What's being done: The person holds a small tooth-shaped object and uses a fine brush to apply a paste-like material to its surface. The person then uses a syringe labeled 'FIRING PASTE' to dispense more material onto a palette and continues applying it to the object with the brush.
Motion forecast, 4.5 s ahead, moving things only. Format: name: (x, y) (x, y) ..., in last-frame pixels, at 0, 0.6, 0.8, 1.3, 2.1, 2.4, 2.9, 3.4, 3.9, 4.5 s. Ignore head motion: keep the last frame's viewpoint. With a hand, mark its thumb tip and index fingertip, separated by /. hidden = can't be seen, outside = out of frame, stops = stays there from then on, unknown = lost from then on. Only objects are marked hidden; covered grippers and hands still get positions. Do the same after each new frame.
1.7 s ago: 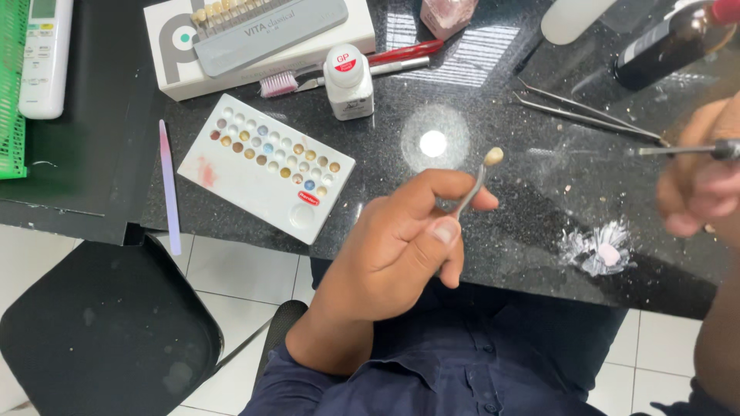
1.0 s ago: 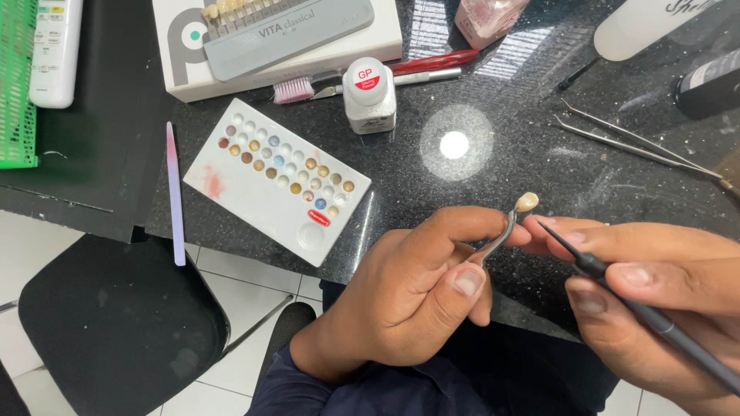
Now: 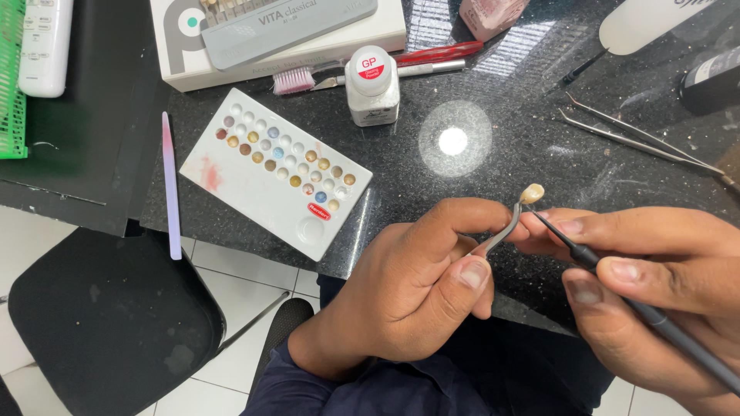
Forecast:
small ivory dental crown: (532, 194) (535, 199) (536, 199) (535, 202) (539, 207) (541, 208) (543, 209) (532, 205) (477, 176) (482, 193)
curved metal locking forceps: (497, 238) (500, 241) (500, 241) (499, 243) (503, 247) (504, 248) (505, 249) (498, 245) (449, 234) (454, 241)
fine brush with dark gray handle: (645, 310) (651, 314) (652, 311) (651, 318) (654, 322) (659, 323) (658, 318) (672, 296) (644, 286) (651, 282)
left hand: (482, 257)/(502, 229) (486, 263)/(502, 233) (486, 263)/(504, 235) (485, 265)/(504, 236) (489, 269)/(509, 241) (490, 268)/(508, 242) (490, 270)/(507, 244) (479, 265)/(501, 240) (506, 293)/(483, 228) (501, 273)/(483, 266)
right hand: (579, 266)/(591, 237) (581, 273)/(598, 245) (590, 273)/(601, 247) (589, 278)/(599, 247) (591, 278)/(612, 253) (604, 286)/(625, 259) (600, 278)/(628, 255) (620, 273)/(647, 246) (596, 281)/(605, 267) (607, 290)/(618, 268)

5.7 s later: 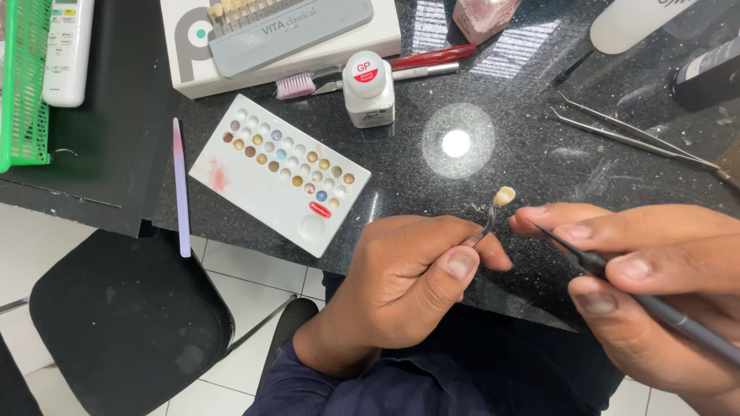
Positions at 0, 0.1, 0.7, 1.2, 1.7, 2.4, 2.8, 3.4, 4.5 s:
small ivory dental crown: (504, 196) (507, 194) (504, 202) (507, 202) (510, 201) (512, 202) (510, 204) (510, 205) (516, 208)
fine brush with dark gray handle: (650, 304) (640, 302) (633, 306) (630, 311) (634, 308) (635, 307) (635, 309) (629, 311) (628, 321)
left hand: (469, 249)/(488, 264) (471, 250)/(489, 267) (465, 252)/(487, 281) (468, 253)/(483, 286) (470, 255)/(485, 284) (475, 258)/(483, 280) (475, 259)/(483, 279) (475, 262)/(483, 278) (482, 267)/(487, 275)
right hand: (591, 278)/(617, 253) (581, 272)/(613, 250) (568, 268)/(589, 253) (571, 267)/(580, 252) (573, 268)/(587, 253) (581, 268)/(591, 255) (581, 271)/(592, 258) (572, 272)/(576, 260) (563, 272)/(561, 258)

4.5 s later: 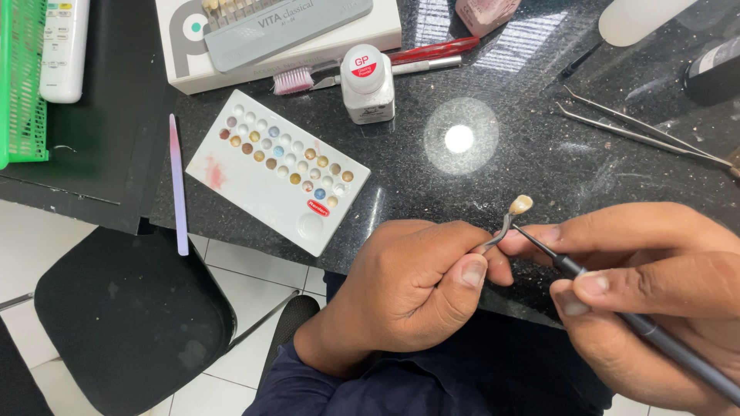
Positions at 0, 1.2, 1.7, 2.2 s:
small ivory dental crown: (521, 206) (517, 226) stops
curved metal locking forceps: (495, 240) (490, 258) stops
fine brush with dark gray handle: (637, 321) (657, 335) (653, 339) (647, 344)
left hand: (487, 265)/(491, 273) (481, 276)/(464, 311) stops
right hand: (569, 271)/(568, 256) (589, 286)/(608, 277) (588, 289)/(612, 286) (582, 294)/(594, 286)

